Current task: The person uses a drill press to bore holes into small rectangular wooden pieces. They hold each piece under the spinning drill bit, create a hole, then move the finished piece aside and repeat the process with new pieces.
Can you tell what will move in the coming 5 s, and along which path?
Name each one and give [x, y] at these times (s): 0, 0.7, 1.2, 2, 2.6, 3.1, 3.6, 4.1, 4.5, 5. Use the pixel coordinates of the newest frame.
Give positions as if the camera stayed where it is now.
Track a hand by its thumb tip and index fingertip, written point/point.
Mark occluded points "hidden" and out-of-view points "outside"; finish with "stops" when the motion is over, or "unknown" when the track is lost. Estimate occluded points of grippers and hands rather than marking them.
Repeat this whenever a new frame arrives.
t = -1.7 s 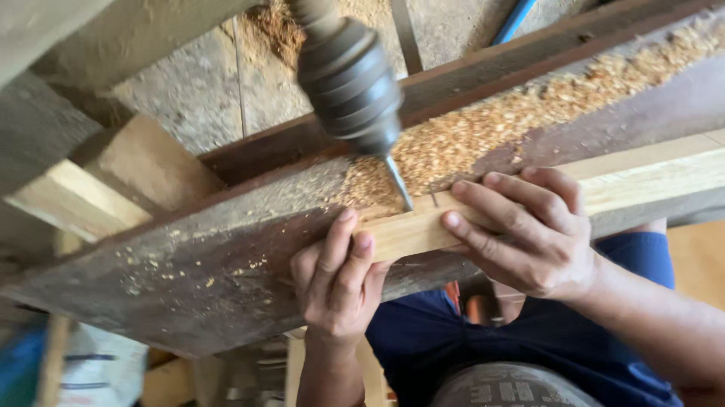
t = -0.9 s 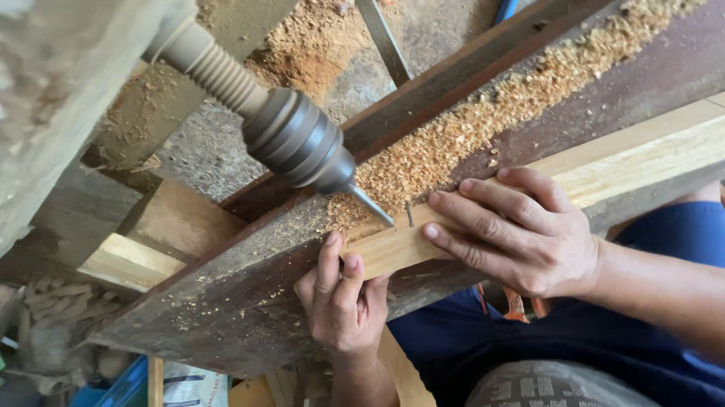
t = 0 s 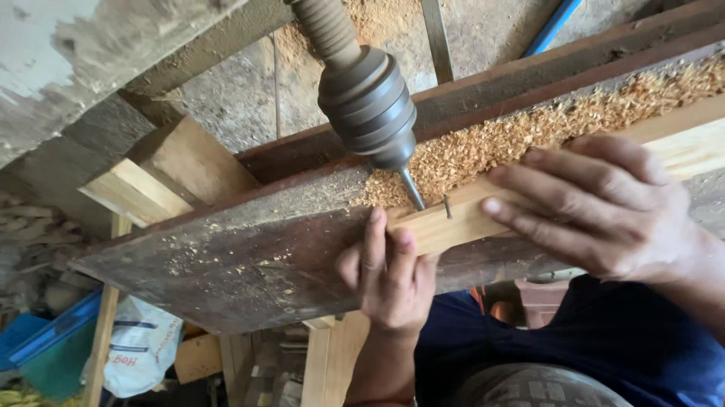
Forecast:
light rectangular wooden piece with slots: [572, 183] [561, 184] [549, 259] [348, 277] [344, 253] [317, 273] [310, 264] [310, 267] [306, 258] [307, 262]
left hand: [432, 232]/[406, 229] [421, 241]/[400, 238] [423, 304]/[423, 313] [395, 282]/[367, 264] [395, 265]/[366, 248] [364, 280]/[339, 262] [363, 274]/[334, 256] [362, 270]/[332, 253] [358, 265]/[326, 246] [358, 271]/[326, 253]
right hand: [512, 216]/[483, 199] [492, 221]/[462, 200] [494, 303]/[483, 297] [465, 262]/[471, 251] [473, 246]/[472, 226] [461, 255]/[444, 242] [448, 259]/[437, 236] [446, 250]/[434, 234] [442, 244]/[433, 228] [434, 249]/[432, 235]

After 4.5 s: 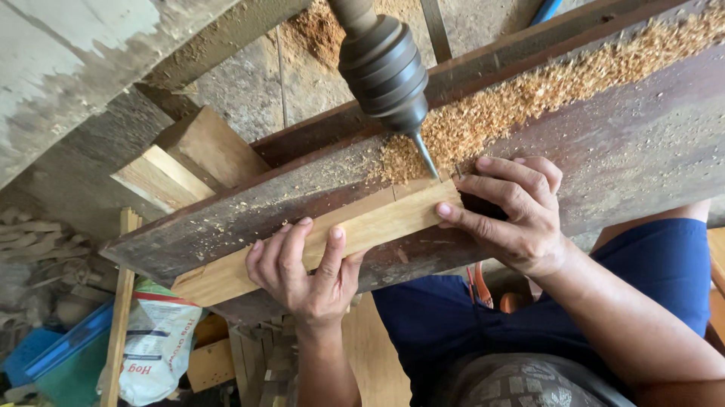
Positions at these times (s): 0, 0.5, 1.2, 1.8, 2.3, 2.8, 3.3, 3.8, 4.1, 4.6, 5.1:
light rectangular wooden piece with slots: [321, 242] [322, 246] [334, 247] [330, 243] [326, 238] [319, 234] [334, 239] [362, 260] [334, 245] [329, 238] [322, 231]
left hand: [369, 248]/[339, 229] [370, 254]/[339, 236] [377, 255]/[350, 236] [376, 250]/[350, 233] [373, 243]/[348, 230] [365, 237]/[342, 222] [378, 250]/[347, 238] [394, 264]/[370, 253] [375, 255]/[357, 241] [376, 246]/[355, 228] [371, 243]/[350, 224]
right hand: [448, 224]/[438, 207] [440, 229]/[438, 214] [460, 233]/[449, 215] [466, 242]/[450, 210] [458, 231]/[446, 207] [456, 223]/[443, 204] [457, 218]/[442, 204] [471, 238]/[455, 224] [469, 235]/[457, 217] [469, 228]/[456, 210] [466, 231]/[452, 207]

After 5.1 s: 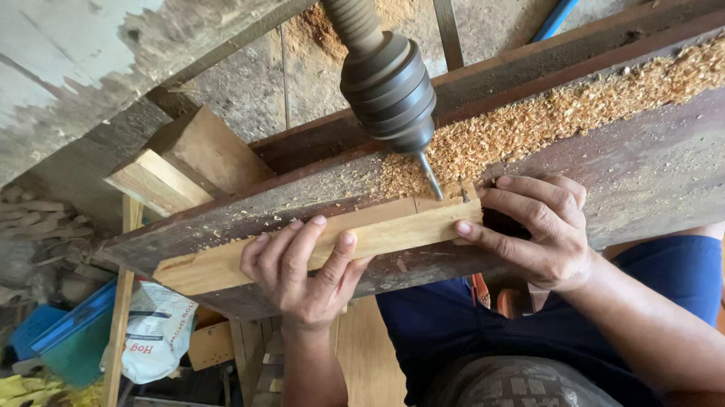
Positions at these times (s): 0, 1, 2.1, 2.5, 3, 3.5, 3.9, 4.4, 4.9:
light rectangular wooden piece with slots: [323, 242] [365, 254] [357, 265] [336, 245] [320, 240] [320, 242] [318, 247] [324, 238] [368, 285]
left hand: [372, 253]/[351, 238] [400, 264]/[365, 255] [394, 266]/[367, 255] [379, 249]/[358, 238] [366, 248]/[346, 232] [365, 256]/[339, 238] [368, 252]/[342, 235] [383, 246]/[355, 230] [383, 289]/[380, 289]
right hand: [470, 247]/[456, 224] [485, 241]/[465, 218] [492, 224]/[465, 224] [491, 222]/[462, 212] [482, 221]/[452, 214] [485, 230]/[443, 213] [477, 250]/[453, 213] [471, 224]/[460, 216] [502, 255]/[530, 238]

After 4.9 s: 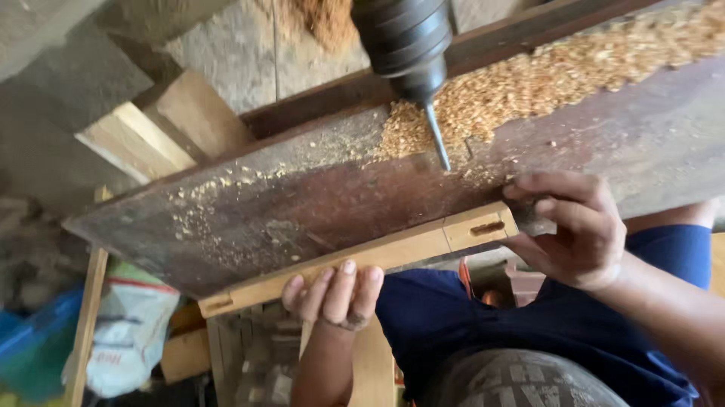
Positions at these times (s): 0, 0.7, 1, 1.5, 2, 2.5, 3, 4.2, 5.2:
light rectangular wooden piece with slots: [360, 261] [332, 226] [331, 216] [330, 212] [324, 205] [317, 199] [342, 212] [342, 214] [349, 213]
left hand: [376, 267]/[373, 266] [402, 231]/[374, 206] [401, 225]/[375, 200] [399, 219]/[376, 197] [391, 209]/[373, 189] [386, 205]/[368, 180] [392, 226]/[366, 207] [408, 222]/[380, 201] [410, 219]/[387, 196]
right hand: [500, 230]/[532, 208] [497, 213]/[480, 187] [506, 204]/[479, 180] [501, 195]/[476, 179] [490, 195]/[473, 177] [489, 192]/[473, 169] [487, 202]/[470, 182] [504, 192]/[486, 173] [510, 188]/[492, 172]

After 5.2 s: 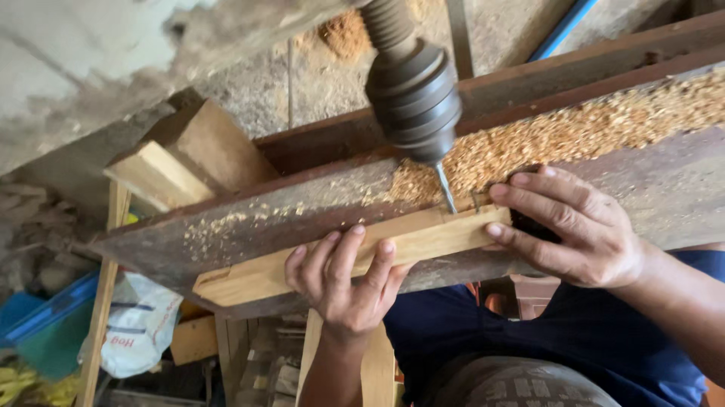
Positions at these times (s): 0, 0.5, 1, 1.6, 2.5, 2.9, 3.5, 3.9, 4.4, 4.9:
light rectangular wooden piece with slots: [355, 251] [345, 244] [318, 222] [332, 243] [368, 251] [370, 248] [369, 246] [364, 240] [350, 226] [377, 246]
left hand: [413, 254]/[391, 239] [404, 246]/[385, 231] [391, 236]/[382, 215] [380, 258]/[360, 243] [415, 256]/[395, 241] [417, 254]/[397, 241] [418, 252]/[399, 239] [414, 252]/[394, 234] [410, 243]/[390, 224] [419, 259]/[391, 243]
right hand: [510, 235]/[492, 221] [508, 231]/[488, 216] [490, 262]/[481, 217] [470, 259]/[459, 216] [515, 234]/[494, 221] [519, 235]/[499, 219] [518, 240]/[498, 216] [516, 272]/[499, 213] [500, 239]/[493, 213] [504, 227]/[482, 213]

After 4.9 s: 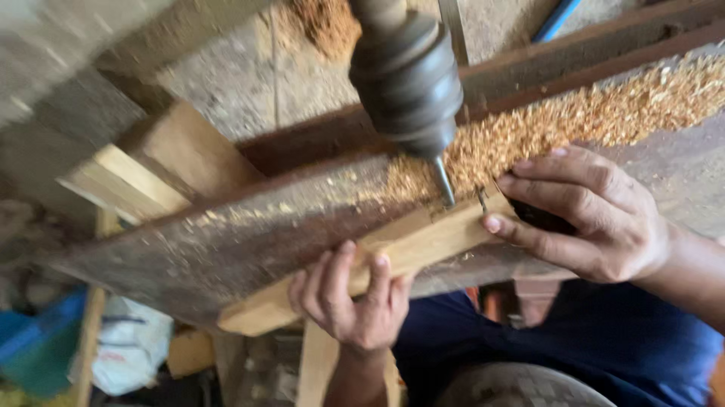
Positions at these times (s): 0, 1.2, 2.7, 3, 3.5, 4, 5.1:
light rectangular wooden piece with slots: [369, 260] [317, 240] [324, 257] [333, 247] [304, 250] [299, 255] [402, 298]
left hand: [418, 271]/[385, 255] [394, 252]/[370, 232] [393, 257]/[367, 238] [398, 254]/[376, 233] [387, 262]/[355, 236] [372, 261]/[341, 240] [431, 300]/[435, 319]
right hand: [510, 232]/[486, 217] [487, 233]/[489, 218] [503, 249]/[484, 221] [505, 248]/[494, 218] [490, 239]/[478, 222] [479, 256]/[460, 221] [551, 301]/[556, 262]

